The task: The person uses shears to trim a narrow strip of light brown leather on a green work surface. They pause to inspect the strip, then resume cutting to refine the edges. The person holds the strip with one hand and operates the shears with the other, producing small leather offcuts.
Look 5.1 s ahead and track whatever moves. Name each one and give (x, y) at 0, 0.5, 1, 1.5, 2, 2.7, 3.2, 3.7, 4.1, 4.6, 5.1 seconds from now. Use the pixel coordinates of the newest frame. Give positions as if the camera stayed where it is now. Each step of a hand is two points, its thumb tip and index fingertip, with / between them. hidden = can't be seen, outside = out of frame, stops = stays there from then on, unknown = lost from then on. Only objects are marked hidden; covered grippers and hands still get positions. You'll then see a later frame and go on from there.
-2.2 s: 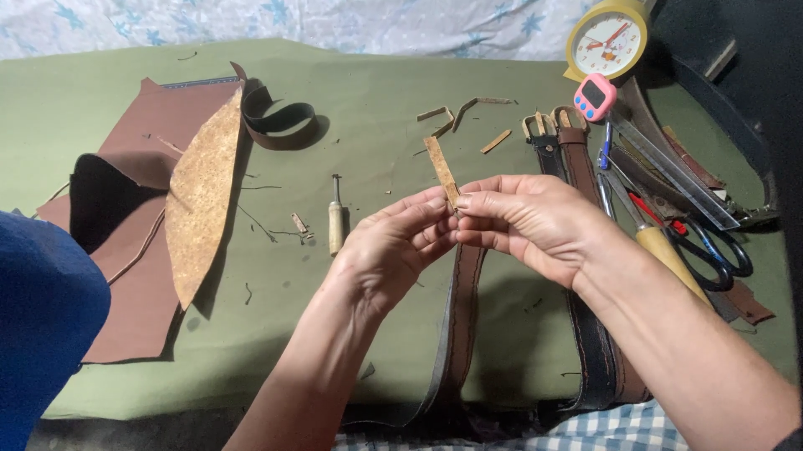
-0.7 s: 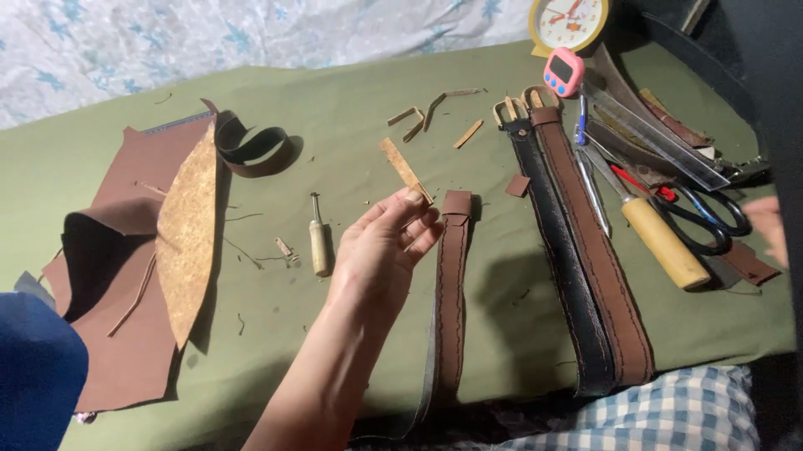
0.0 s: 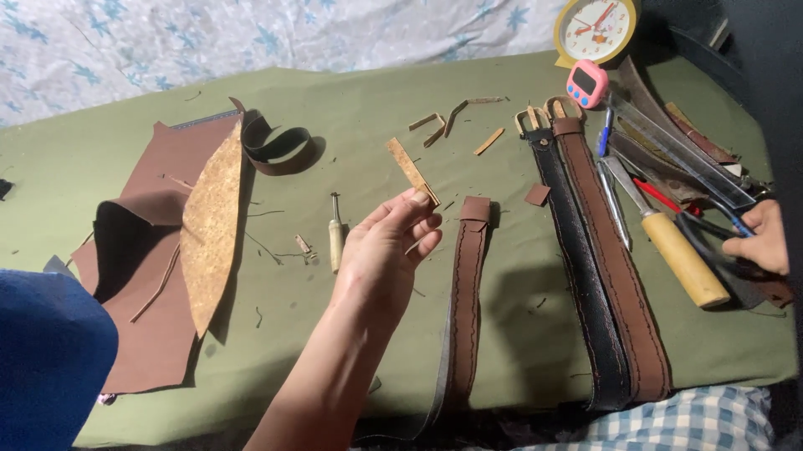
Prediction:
narrow light brown leather strip: (412, 172) (400, 171) (384, 159) (380, 155) (385, 158) (389, 159) (396, 162) (405, 157) (428, 158) (443, 166) (437, 175)
large shears with black and blue handles: (696, 215) (651, 226) (582, 243) (469, 270) (453, 267) (447, 262) (452, 259) (504, 183) (508, 120) (512, 122) (500, 125)
left hand: (423, 199)/(423, 194) (418, 194)/(414, 192) (400, 180)/(399, 180) (392, 182)/(393, 175) (394, 183)/(395, 178) (401, 184)/(398, 178) (404, 187)/(404, 181) (411, 187)/(410, 179) (433, 197)/(433, 190) (430, 207)/(443, 192) (435, 217)/(440, 201)

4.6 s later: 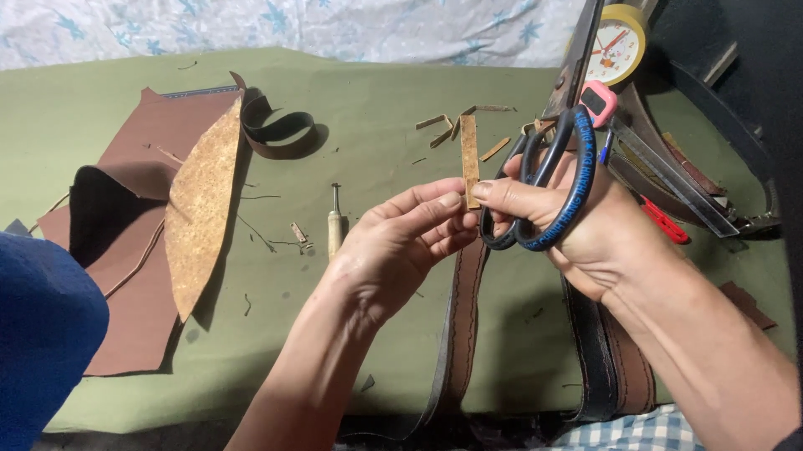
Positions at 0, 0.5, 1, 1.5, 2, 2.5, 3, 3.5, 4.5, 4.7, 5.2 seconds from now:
narrow light brown leather strip: (470, 162) (461, 171) (472, 165) (472, 167) (467, 165) (450, 163) (408, 138) (418, 146) (415, 152) stops
large shears with black and blue handles: (561, 123) (547, 125) (562, 128) (555, 131) (558, 119) (549, 120) (474, 263) (474, 257) (474, 258) stops
left hand: (455, 201)/(466, 188) (457, 211)/(459, 197) (472, 218)/(466, 189) (476, 222)/(466, 189) (464, 202)/(466, 206) (448, 186)/(453, 198) (414, 166)/(416, 165) (419, 176)/(426, 172) (421, 176)/(427, 182) stops
right hand: (482, 187)/(505, 177) (474, 196)/(496, 183) (479, 191)/(499, 191) (481, 197)/(498, 190) (478, 200)/(503, 178) (480, 194)/(509, 184) (466, 272)/(488, 329) (463, 266)/(485, 328) (462, 266)/(487, 329) (462, 268)/(490, 330) (453, 274)/(499, 339)

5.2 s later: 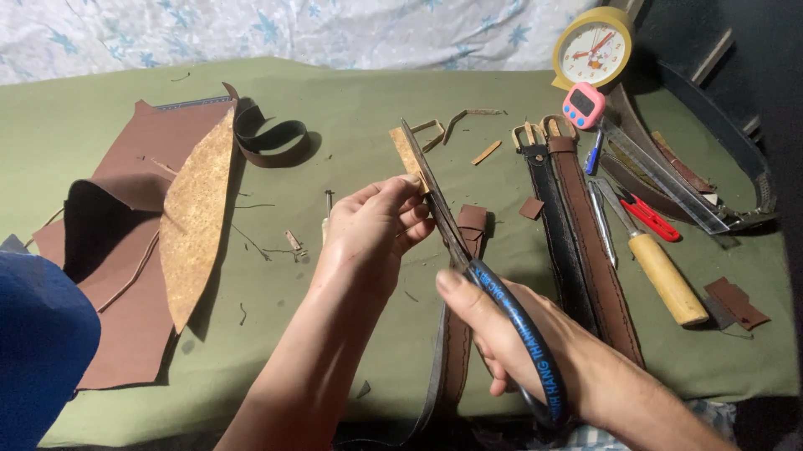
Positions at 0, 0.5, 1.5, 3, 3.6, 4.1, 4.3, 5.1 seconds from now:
narrow light brown leather strip: (408, 159) (411, 159) (420, 168) (423, 166) (420, 163) (416, 161) (416, 162) (411, 167)
left hand: (414, 183)/(419, 187) (417, 184)/(423, 186) (422, 193)/(425, 198) (425, 190)/(428, 193) (424, 185)/(423, 195) (417, 176)/(415, 180) (412, 175)/(415, 186) (412, 165)/(414, 181)
right hand: (442, 277)/(489, 340) (457, 310)/(499, 362) (441, 303)/(483, 346) (450, 299)/(492, 344) (444, 294)/(500, 338) (442, 293)/(490, 335) (440, 297)/(487, 339) (432, 298)/(490, 343)

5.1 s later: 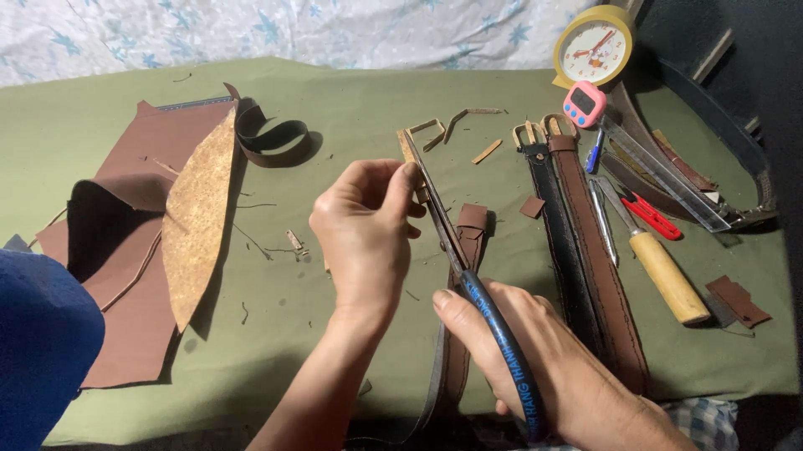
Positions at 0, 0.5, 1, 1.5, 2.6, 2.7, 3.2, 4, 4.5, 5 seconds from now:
narrow light brown leather strip: (413, 164) (421, 162) (419, 160) (422, 159) (415, 166) (421, 167) (422, 177) (425, 189) stops
large shears with black and blue handles: (464, 273) (470, 268) (469, 266) (473, 265) (469, 269) (468, 268) (469, 276) (465, 286) (468, 291) (468, 295)
left hand: (413, 161)/(416, 178) (427, 176)/(422, 175) (426, 172)/(418, 166) (428, 170)/(426, 163) (419, 183)/(418, 175) (424, 186)/(422, 179) (419, 195)/(423, 188) (424, 206)/(426, 204) stops
right hand: (433, 294)/(492, 338) (440, 291)/(493, 330) (440, 288)/(495, 329) (445, 286)/(496, 331) (445, 279)/(457, 340) (446, 281)/(459, 339) (446, 303)/(493, 346) (435, 309)/(477, 359) (442, 315)/(491, 363) (443, 316)/(478, 374)

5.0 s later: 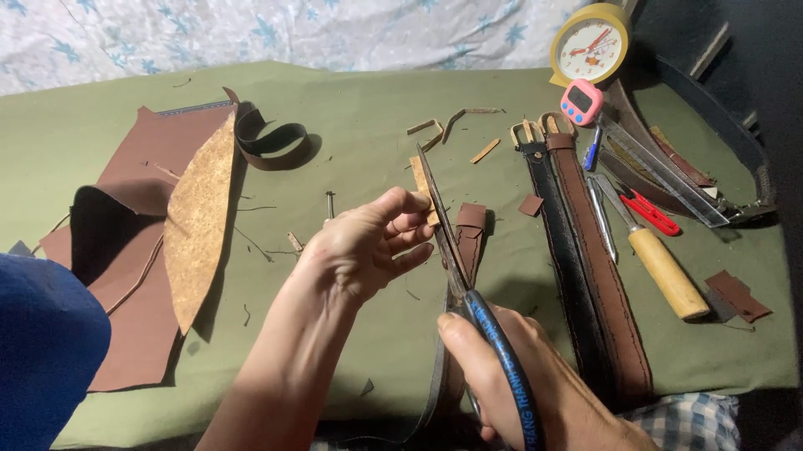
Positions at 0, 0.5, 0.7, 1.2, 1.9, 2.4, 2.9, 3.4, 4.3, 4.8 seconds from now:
narrow light brown leather strip: (424, 190) (425, 179) (425, 180) (416, 186) (418, 189) (414, 194) (410, 194) (414, 188) (405, 196) (412, 196)
left hand: (422, 208)/(422, 203) (427, 186)/(420, 190) (428, 190)/(431, 192) (423, 194)/(421, 184) (421, 185)/(418, 179) (416, 191)/(402, 186) (409, 199)/(396, 189) (416, 187)/(405, 184) (402, 190)/(399, 193) (406, 196)/(413, 214)
right hand: (443, 313)/(478, 370) (446, 303)/(481, 360) (446, 304)/(480, 358) (437, 304)/(482, 352) (435, 307)/(480, 362) (432, 311)/(487, 353) (447, 343)/(469, 363) (436, 310)/(488, 372) (430, 316)/(484, 359) (440, 350)/(466, 356)

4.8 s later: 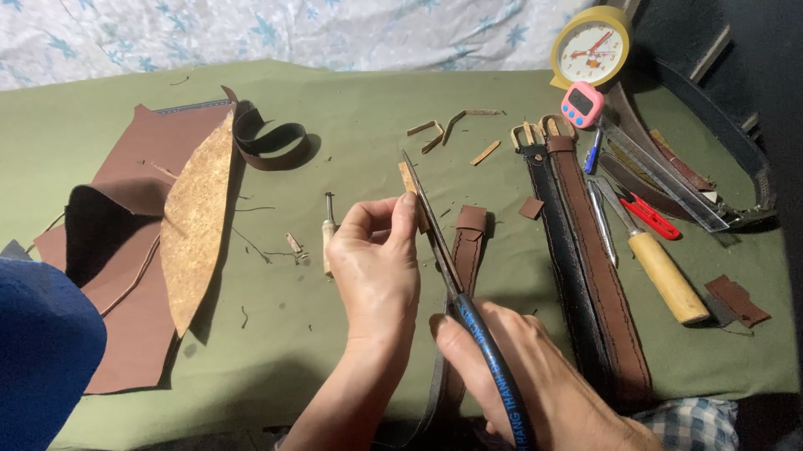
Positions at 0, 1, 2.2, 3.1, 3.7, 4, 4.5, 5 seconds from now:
narrow light brown leather strip: (414, 197) (413, 200) (430, 188) (416, 201) (418, 200) (423, 203) stops
left hand: (408, 197)/(415, 215) (411, 201)/(406, 202) (427, 191)/(422, 190) (410, 204)/(421, 206) (414, 207)/(422, 209) (415, 207)/(426, 208) (422, 211)/(419, 222) (422, 207)/(415, 217)
right hand: (441, 353)/(467, 358) (455, 377)/(439, 323) (443, 318)/(474, 369) (432, 318)/(478, 371) (431, 318)/(473, 376) (433, 317)/(463, 380) (433, 322)/(467, 381) (420, 389)/(465, 372)

